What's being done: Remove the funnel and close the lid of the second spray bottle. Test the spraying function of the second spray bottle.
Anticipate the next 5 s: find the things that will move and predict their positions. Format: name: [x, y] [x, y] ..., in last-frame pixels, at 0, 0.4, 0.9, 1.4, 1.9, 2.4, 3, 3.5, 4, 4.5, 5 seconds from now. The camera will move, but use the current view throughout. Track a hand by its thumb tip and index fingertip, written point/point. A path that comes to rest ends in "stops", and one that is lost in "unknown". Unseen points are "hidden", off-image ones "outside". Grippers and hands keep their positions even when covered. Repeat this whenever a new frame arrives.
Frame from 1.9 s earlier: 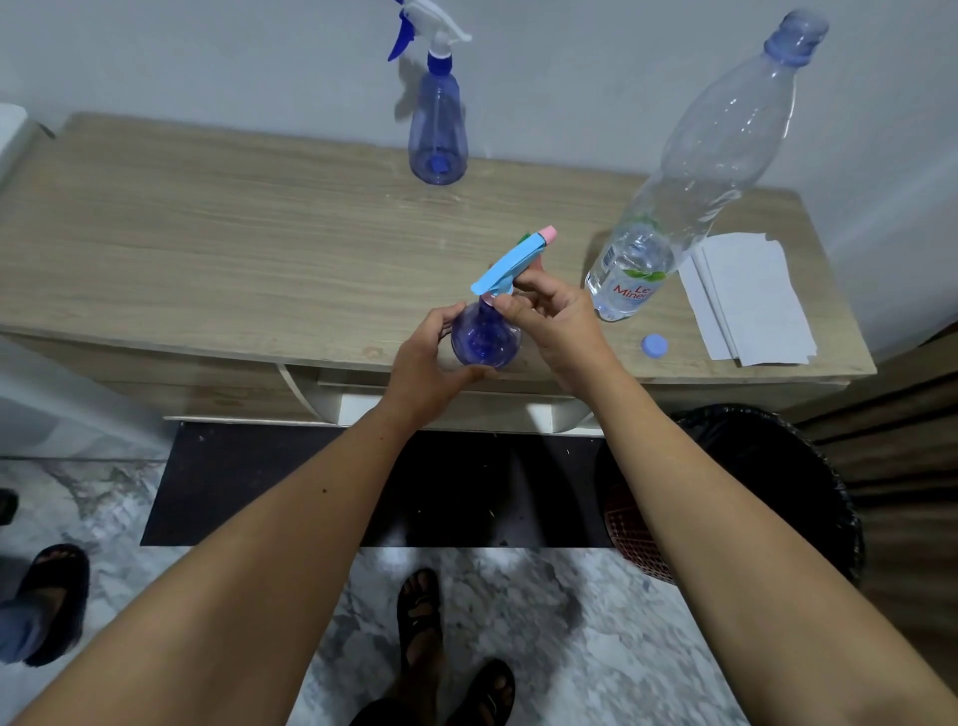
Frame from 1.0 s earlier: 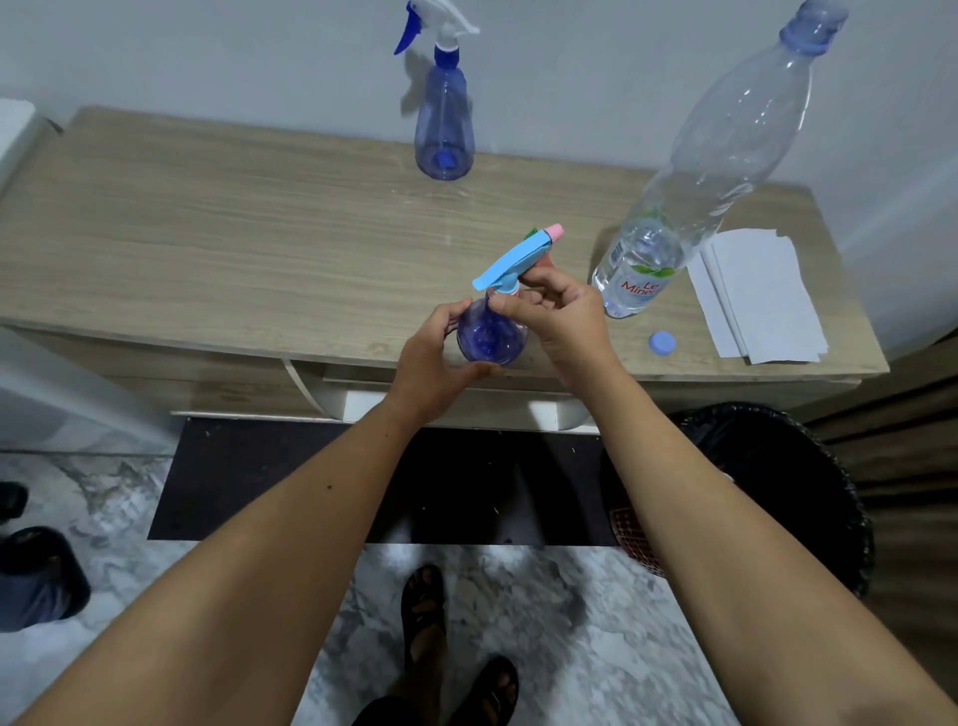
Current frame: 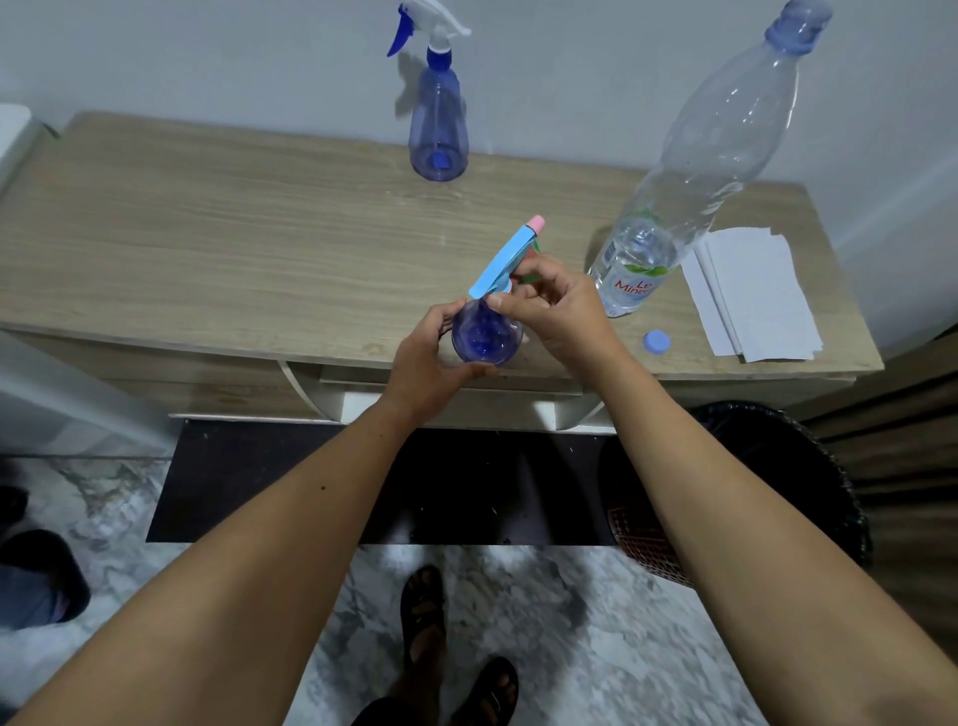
small purple spray bottle with light blue and pink trigger head: [488, 317] [487, 319] [490, 318] [485, 319] [485, 317] [480, 315] [474, 316] [436, 353] [426, 374] stops
left hand: [499, 368]/[464, 309] [498, 367]/[461, 310] [501, 367]/[463, 309] [497, 370]/[462, 310] [500, 370]/[463, 314] [498, 372]/[448, 295] [340, 298]/[300, 259] stops
right hand: [493, 307]/[504, 287] [491, 306]/[491, 281] [488, 304]/[510, 289] [488, 301]/[497, 282] [488, 300]/[500, 282] [477, 294]/[532, 248] [480, 289]/[508, 242] [438, 270]/[423, 303] [399, 285]/[408, 322] [388, 283]/[408, 313] [384, 298]/[403, 299]

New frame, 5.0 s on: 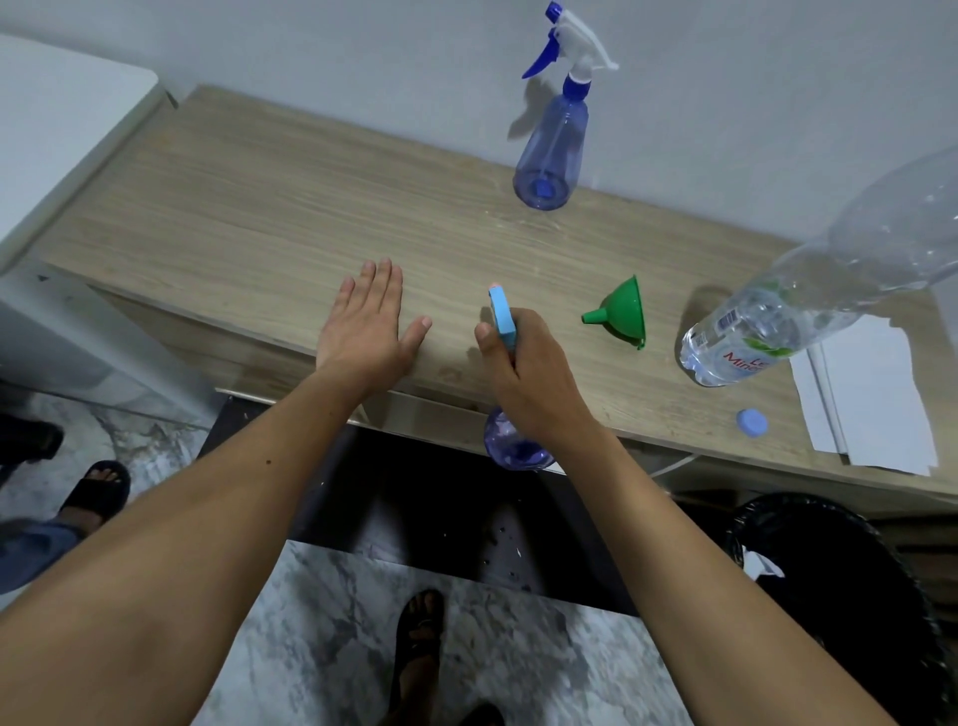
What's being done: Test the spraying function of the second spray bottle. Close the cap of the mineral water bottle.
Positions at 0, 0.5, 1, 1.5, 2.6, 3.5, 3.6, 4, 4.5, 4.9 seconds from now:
small purple spray bottle with light blue and pink trigger head: [512, 421] [504, 360] [491, 291] [475, 174] [468, 141] stops
large clear mineral water bottle: [838, 272] [838, 272] [838, 272] [838, 272] [838, 272] [838, 272] [838, 272] [838, 272] [838, 272] [854, 258]
left hand: [423, 314]/[389, 266] [423, 315]/[390, 267] [495, 339]/[480, 271] [482, 217]/[470, 164] [478, 183]/[461, 127] [492, 272]/[431, 221] [513, 307]/[462, 250] [570, 365]/[546, 306] [756, 362]/[702, 268] [918, 308]/[866, 204]
right hand: [482, 328]/[496, 329] [493, 325]/[502, 301] [495, 270]/[507, 238] [484, 148]/[502, 121] [482, 120]/[502, 98] [527, 270]/[538, 245] [549, 300]/[561, 276] [668, 364]/[679, 352] [744, 433]/[774, 416] [755, 424]/[772, 412]

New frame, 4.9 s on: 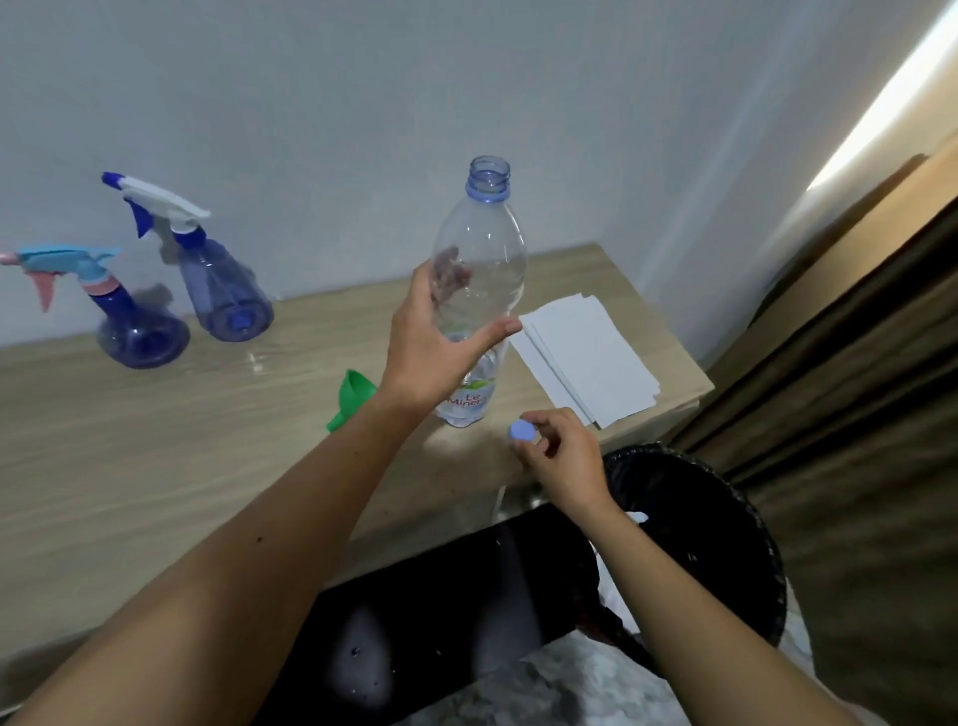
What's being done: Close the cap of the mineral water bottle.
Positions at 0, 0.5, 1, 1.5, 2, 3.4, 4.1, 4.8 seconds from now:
green plastic funnel: [355, 398] [355, 398] [355, 398] [355, 398] [355, 398] [355, 398] [360, 404] [333, 336]
large clear mineral water bottle: [476, 296] [475, 301] [475, 307] [477, 311] [476, 309] [474, 314] [479, 306] [428, 256]
light blue bottle cap: [522, 433] [556, 283] [522, 168] [486, 190] [488, 188] [488, 188] [496, 188] [419, 137]
left hand: [520, 325]/[457, 254] [512, 332]/[470, 285] [512, 338]/[465, 286] [510, 341]/[467, 286] [511, 339]/[466, 284] [508, 379]/[437, 286] [388, 439]/[339, 377] [363, 358]/[327, 315]
right hand: [516, 441]/[524, 422] [552, 304]/[560, 272] [525, 191]/[513, 148] [488, 202]/[477, 169] [471, 211]/[491, 189] [472, 240]/[490, 170] [453, 351]/[502, 287] [415, 283]/[441, 242]

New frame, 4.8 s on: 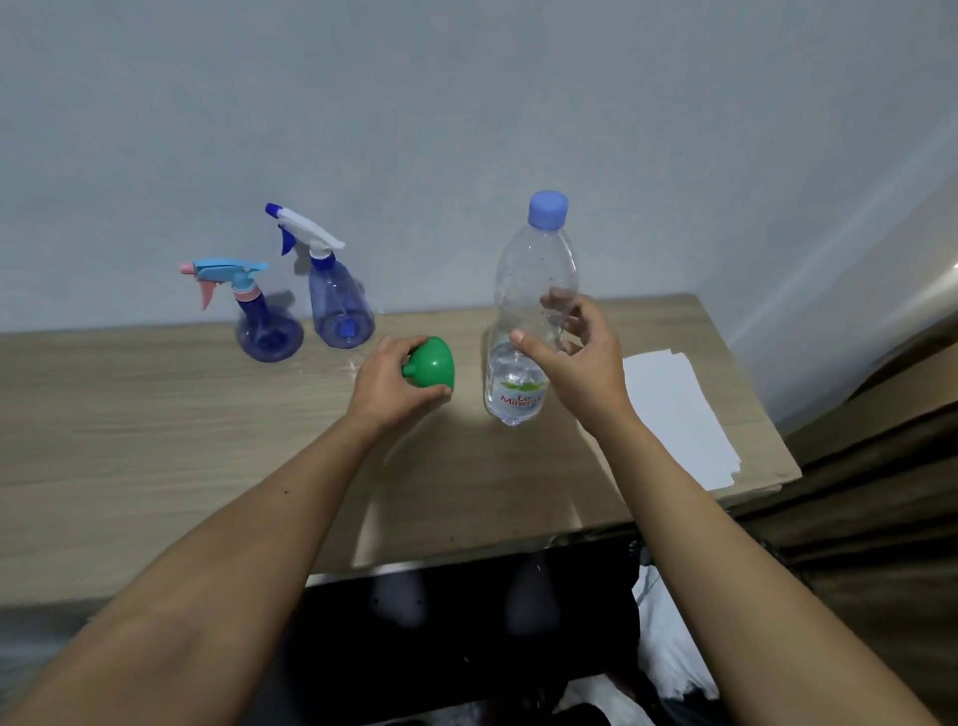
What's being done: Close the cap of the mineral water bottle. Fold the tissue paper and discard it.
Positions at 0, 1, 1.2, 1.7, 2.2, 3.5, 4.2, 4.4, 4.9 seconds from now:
green plastic funnel: [428, 364] [428, 324] stops
large clear mineral water bottle: [531, 311] [495, 234] [493, 234] [496, 234] [490, 248] stops
light blue bottle cap: [548, 210] [506, 143] [505, 149] [505, 147] [505, 138] stops
white tissue sheet: [683, 416] [683, 416] [683, 416] [683, 416] [683, 416] [739, 416] [740, 429] [737, 443] [711, 447]
left hand: [454, 393]/[426, 343] [440, 344]/[419, 305] [436, 347]/[416, 307] [436, 352]/[402, 308] [455, 389]/[428, 345] [680, 448]/[693, 419] [665, 429]/[669, 428] [662, 423]/[666, 425] [625, 388]/[626, 385]
right hand: [517, 340]/[547, 302] [485, 266]/[512, 229] [481, 267]/[509, 227] [481, 274]/[509, 231] [521, 305]/[554, 271] [718, 451]/[712, 451] [681, 458]/[695, 452] [697, 460]/[698, 458] [710, 435]/[710, 433]

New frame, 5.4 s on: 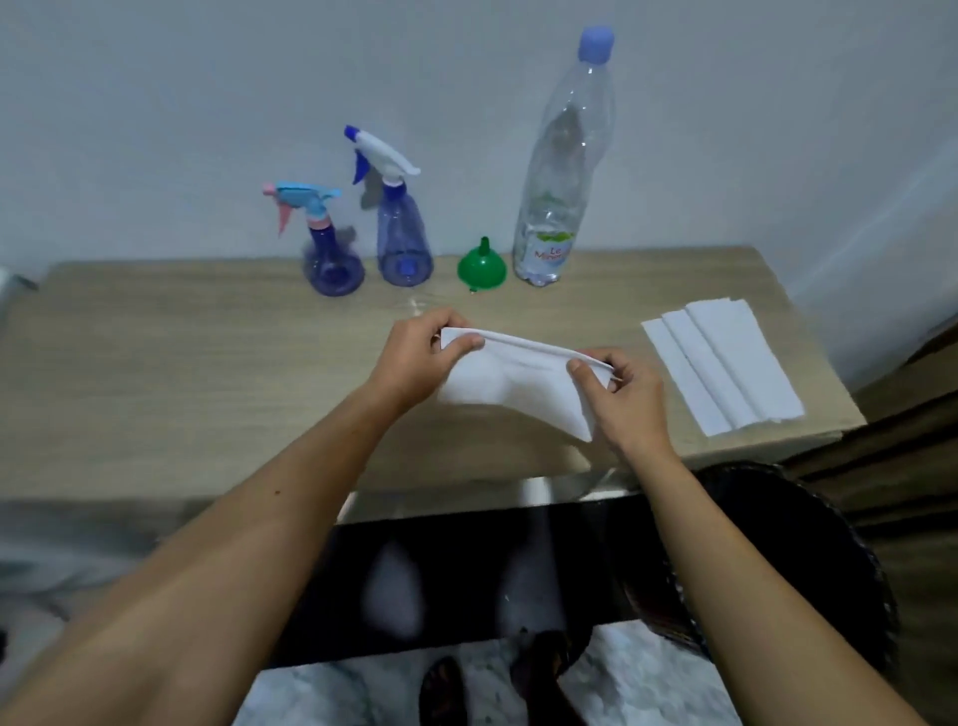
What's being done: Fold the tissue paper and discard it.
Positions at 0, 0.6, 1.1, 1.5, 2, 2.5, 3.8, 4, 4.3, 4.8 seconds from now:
white tissue sheet: [522, 379] [414, 439] [409, 434] [338, 438] [287, 389] [336, 349] [553, 374] [562, 397] [566, 430] [592, 488]
left hand: [478, 339]/[467, 342] [369, 423]/[351, 396] [397, 456]/[389, 410] [326, 460]/[315, 409] [279, 406]/[265, 362] [326, 366]/[315, 325] [539, 386]/[530, 341] [547, 410]/[538, 363] [547, 445]/[539, 396] [544, 482]/[563, 460]
right hand: [576, 365]/[575, 363] [473, 422]/[483, 397] [434, 455]/[434, 408] [365, 457]/[370, 412] [308, 403]/[313, 361] [355, 368]/[356, 326] [576, 396]/[579, 361] [587, 423]/[584, 386] [593, 453]/[588, 414] [622, 488]/[612, 473]

